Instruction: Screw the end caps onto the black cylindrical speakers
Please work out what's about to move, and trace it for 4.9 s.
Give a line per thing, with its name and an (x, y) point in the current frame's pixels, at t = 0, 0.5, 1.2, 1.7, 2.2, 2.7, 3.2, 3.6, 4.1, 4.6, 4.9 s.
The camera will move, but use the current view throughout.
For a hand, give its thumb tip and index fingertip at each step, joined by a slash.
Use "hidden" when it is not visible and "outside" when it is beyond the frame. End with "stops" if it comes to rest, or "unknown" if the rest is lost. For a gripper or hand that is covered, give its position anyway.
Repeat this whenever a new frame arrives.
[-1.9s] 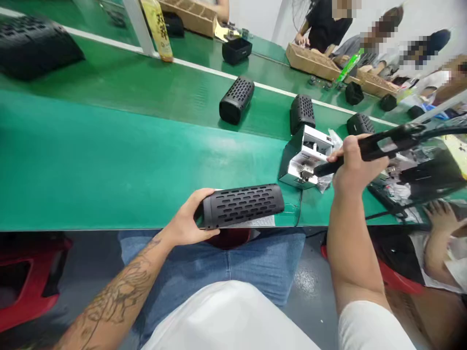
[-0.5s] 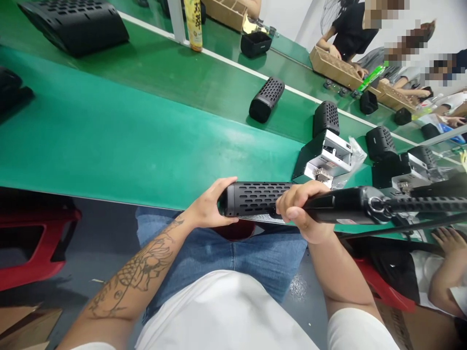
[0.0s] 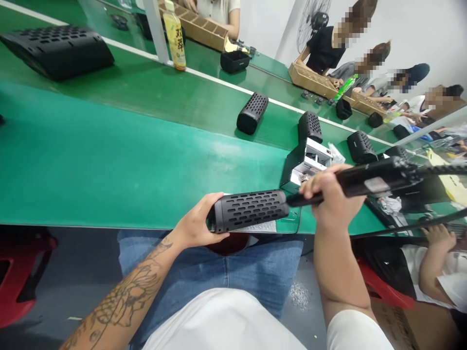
black corded electric screwdriver: (350, 183) (354, 171) (289, 217) (271, 217) (330, 213) (346, 168) (400, 214) (356, 220) (345, 219) (342, 210) (358, 169)
left hand: (224, 230)/(225, 194) (224, 230)/(224, 193) (231, 232)/(228, 193) (232, 232)/(229, 195) (237, 237)/(214, 208) (253, 281)/(270, 291) (243, 220)/(253, 194) (246, 224)/(253, 193) (247, 223)/(253, 193) (248, 223)/(253, 193) (252, 224)/(255, 193)
right hand: (318, 170)/(320, 175) (340, 156)/(339, 164) (237, 225)/(252, 211) (212, 243)/(237, 226) (280, 212)/(287, 201) (333, 151)/(336, 160) (375, 200)/(376, 198) (320, 210)/(324, 211) (303, 217)/(314, 221) (308, 210)/(315, 211) (343, 154)/(344, 161)

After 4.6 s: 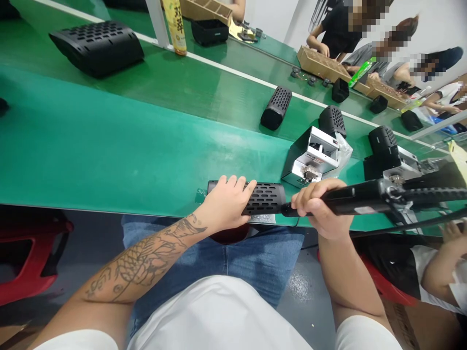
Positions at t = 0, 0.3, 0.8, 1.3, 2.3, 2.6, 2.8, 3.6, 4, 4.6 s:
black corded electric screwdriver: (343, 199) (366, 158) (371, 173) (328, 210) (319, 193) (364, 152) (357, 159) (388, 175) (292, 221) (270, 204)
left hand: (246, 213)/(252, 183) (251, 214)/(254, 183) (228, 213)/(223, 172) (229, 217)/(223, 176) (229, 217)/(222, 178) (231, 219)/(224, 179) (231, 220)/(223, 178) (233, 220)/(227, 179) (235, 221)/(229, 177) (235, 221)/(231, 178)
right hand: (306, 199)/(313, 201) (350, 140)/(351, 150) (352, 156)/(355, 163) (281, 210)/(290, 209) (271, 202)/(281, 195) (354, 132)/(351, 145) (342, 144)/(342, 153) (362, 157)/(365, 166) (232, 231)/(249, 213) (205, 223)/(232, 208)

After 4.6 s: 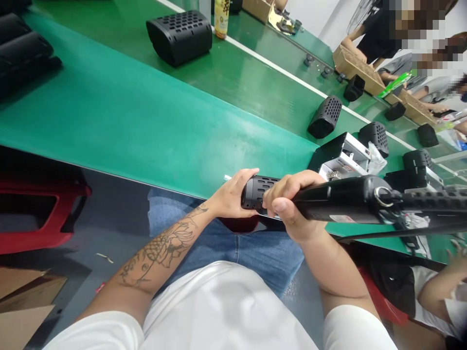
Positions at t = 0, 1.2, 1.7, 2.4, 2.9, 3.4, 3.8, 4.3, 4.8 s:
black cylindrical perforated speaker: (266, 193) (267, 46) (295, 97) stops
black cylindrical perforated speaker: (180, 37) (180, 37) (194, 18) (275, 178) (277, 197) stops
black corded electric screwdriver: (332, 201) (304, 168) (321, 179) (395, 172) (458, 225) (407, 227) (400, 229) (448, 198) (406, 178)
left hand: (256, 213)/(260, 171) (258, 104)/(244, 77) (193, 59)/(158, 24) (240, 196)/(235, 159) (240, 208)/(248, 171) (244, 210)/(250, 173) (245, 211)/(251, 173) stops
right hand: (266, 209)/(279, 199) (312, 157)/(302, 162) (326, 173)/(316, 177) (388, 152)/(383, 166) (433, 211)/(420, 210) (371, 214)/(369, 222) (353, 218)/(359, 226) (418, 178)/(415, 185) (391, 158)/(388, 168)

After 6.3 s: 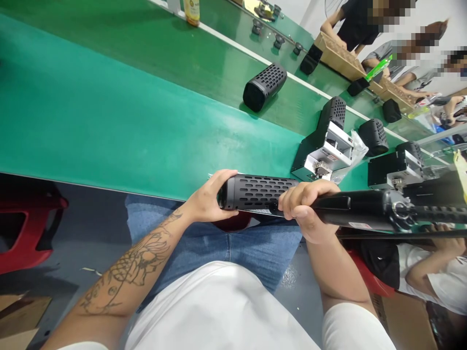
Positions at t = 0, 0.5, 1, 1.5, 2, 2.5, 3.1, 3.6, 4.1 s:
black cylindrical perforated speaker: (259, 193) (259, 193) (260, 192) (253, 194) (250, 193) (250, 192) (253, 200) (253, 181) (258, 183)
black corded electric screwdriver: (343, 208) (397, 157) (411, 176) (340, 210) (302, 203) (293, 203) (353, 193) (428, 227) (406, 253)
left hand: (234, 209)/(239, 173) (234, 206)/(237, 173) (233, 208)/(236, 172) (237, 210)/(238, 172) (238, 211)/(240, 172) (240, 210)/(238, 174) (250, 248)/(269, 255) (260, 198)/(269, 171) (278, 213)/(283, 213)
right hand: (288, 208)/(303, 212) (384, 137)/(384, 147) (391, 155)/(386, 166) (274, 215)/(284, 202) (233, 216)/(249, 204) (235, 222)/(258, 202) (342, 174)/(341, 183) (415, 204)/(406, 210) (447, 267)/(434, 255)

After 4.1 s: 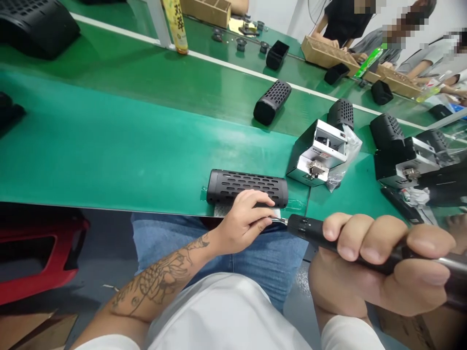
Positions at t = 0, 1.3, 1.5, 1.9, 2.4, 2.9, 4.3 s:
black corded electric screwdriver: (387, 254) (360, 203) (358, 206) (356, 206) (341, 191) (376, 181) (315, 188)
left hand: (269, 219)/(275, 218) (231, 203)/(243, 179) (230, 203)/(243, 179) (231, 203)/(243, 179) (231, 202)/(243, 180) (236, 205)/(244, 184) (234, 217)/(224, 173)
right hand: (430, 267)/(416, 254) (316, 190)/(323, 193) (312, 193)/(318, 195) (311, 193)/(318, 196) (296, 193)/(310, 197) (356, 171)/(352, 173) (266, 188)/(282, 194)

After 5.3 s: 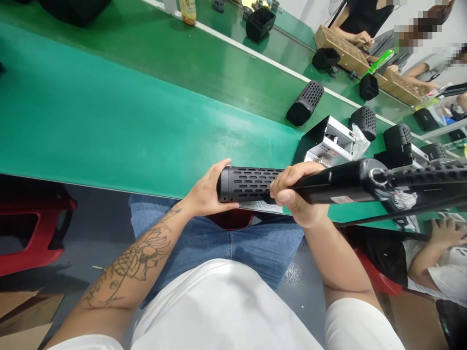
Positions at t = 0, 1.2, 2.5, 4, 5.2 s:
black cylindrical perforated speaker: (255, 185) (260, 185) (237, 188) (239, 61) (245, 81)
black corded electric screwdriver: hidden (378, 152) (284, 184) (257, 163) (266, 159)
left hand: (238, 207)/(231, 160) (233, 204)/(228, 161) (240, 205)/(233, 159) (237, 90)/(213, 62) (212, 211)/(222, 198)

